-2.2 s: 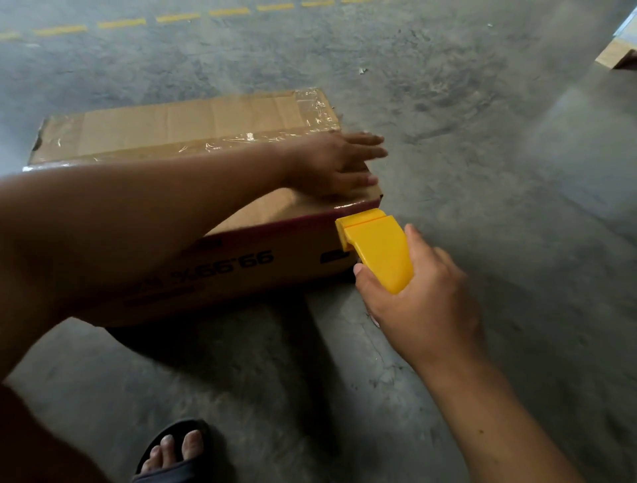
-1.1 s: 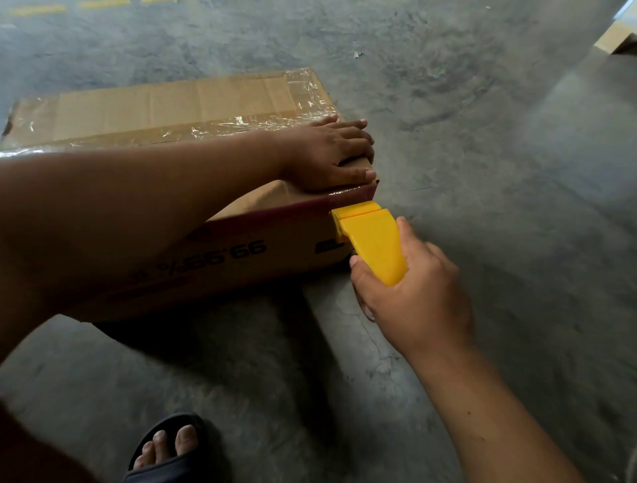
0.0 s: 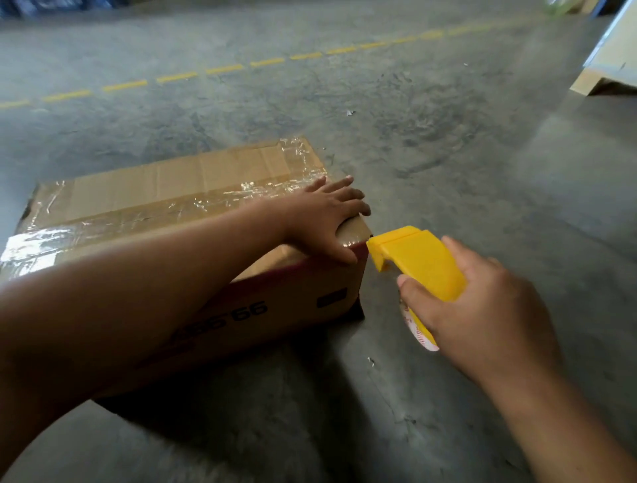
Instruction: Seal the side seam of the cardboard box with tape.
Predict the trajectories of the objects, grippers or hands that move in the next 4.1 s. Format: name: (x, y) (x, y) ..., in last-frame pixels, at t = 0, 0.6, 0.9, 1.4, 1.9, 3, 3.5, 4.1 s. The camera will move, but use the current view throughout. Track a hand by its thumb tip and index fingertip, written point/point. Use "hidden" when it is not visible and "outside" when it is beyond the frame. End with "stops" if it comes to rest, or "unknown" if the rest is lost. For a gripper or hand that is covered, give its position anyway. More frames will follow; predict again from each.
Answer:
yellow tape dispenser: (423, 271) (295, 177) (250, 169) (91, 205) (7, 197) outside outside outside
left hand: (356, 257)/(371, 207) (250, 153)/(275, 196) (213, 168)/(223, 182) (100, 195)/(119, 190) (62, 207)/(85, 200) (55, 168)/(64, 170) (67, 171)/(76, 173) (74, 176)/(82, 177)
right hand: (400, 280)/(442, 232) (272, 190)/(301, 124) (227, 180)/(254, 118) (51, 235)/(107, 151) outside/(42, 157) outside outside outside

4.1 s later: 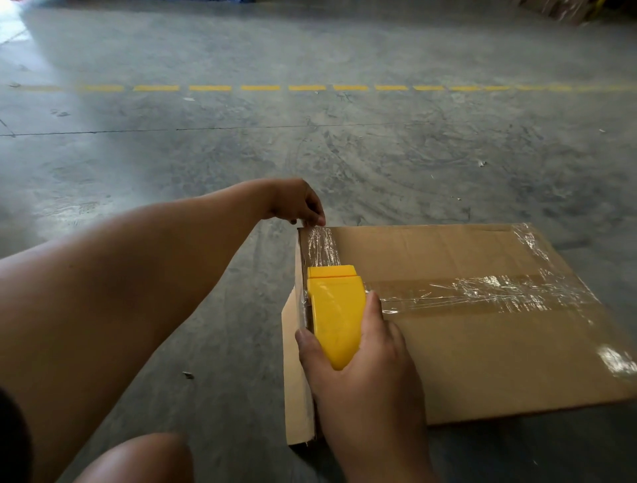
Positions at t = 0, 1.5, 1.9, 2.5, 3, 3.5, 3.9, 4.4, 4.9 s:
yellow tape dispenser: (336, 312) (361, 460) outside outside outside outside outside outside outside
left hand: (321, 223)/(323, 224) (329, 243)/(339, 226) (334, 256)/(343, 230) (343, 326)/(355, 285) (349, 327)/(352, 283) (353, 333)/(355, 286) (371, 387)/(375, 322) (374, 395)/(373, 316) (377, 426)/(377, 321)
right hand: (299, 324)/(381, 273) (319, 470)/(393, 362) outside/(411, 400) outside/(414, 402) outside/(400, 449) outside outside outside outside

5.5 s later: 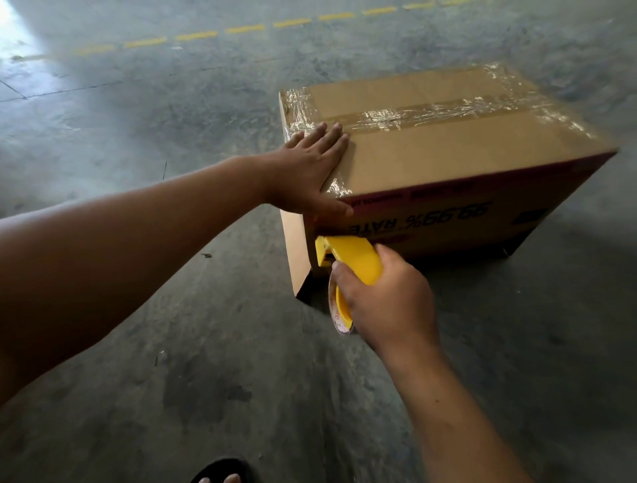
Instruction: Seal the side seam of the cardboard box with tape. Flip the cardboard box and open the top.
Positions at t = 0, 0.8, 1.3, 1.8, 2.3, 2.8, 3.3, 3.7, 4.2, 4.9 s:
yellow tape dispenser: (351, 267) (586, 94) outside (595, 239) (573, 231) stops
brown cardboard box: (430, 171) (430, 171) (430, 171) (430, 171) (430, 171) (430, 171) (430, 171) (401, 191) (395, 118) (390, 166)
left hand: (352, 210)/(346, 130) (449, 158)/(427, 117) (603, 145)/(584, 107) (605, 151)/(589, 110) (589, 145)/(569, 107) (368, 96)/(354, 75) (307, 97)/(296, 81) (323, 118)/(295, 91) (326, 110)/(258, 39) (304, 140)/(279, 138)
right hand: (337, 259)/(364, 248) (547, 107)/(581, 76) outside (578, 261)/(585, 234) (619, 127)/(591, 141) (477, 92)/(478, 79) (475, 79)/(466, 64) (488, 102)/(480, 79) (500, 90)/(556, 17) (516, 138)/(542, 102)

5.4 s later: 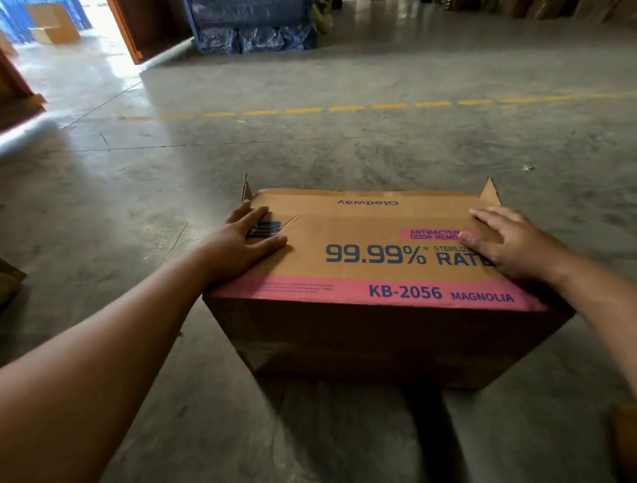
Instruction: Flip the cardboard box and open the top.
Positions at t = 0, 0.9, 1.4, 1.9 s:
brown cardboard box: (383, 281) (365, 270) (366, 263) (364, 263)
left hand: (288, 237)/(270, 204) (277, 342)/(220, 264) (283, 377)/(244, 309) (283, 379)/(253, 310)
right hand: (459, 234)/(471, 209) (447, 319)/(493, 252) (432, 352)/(468, 300) (431, 347)/(466, 297)

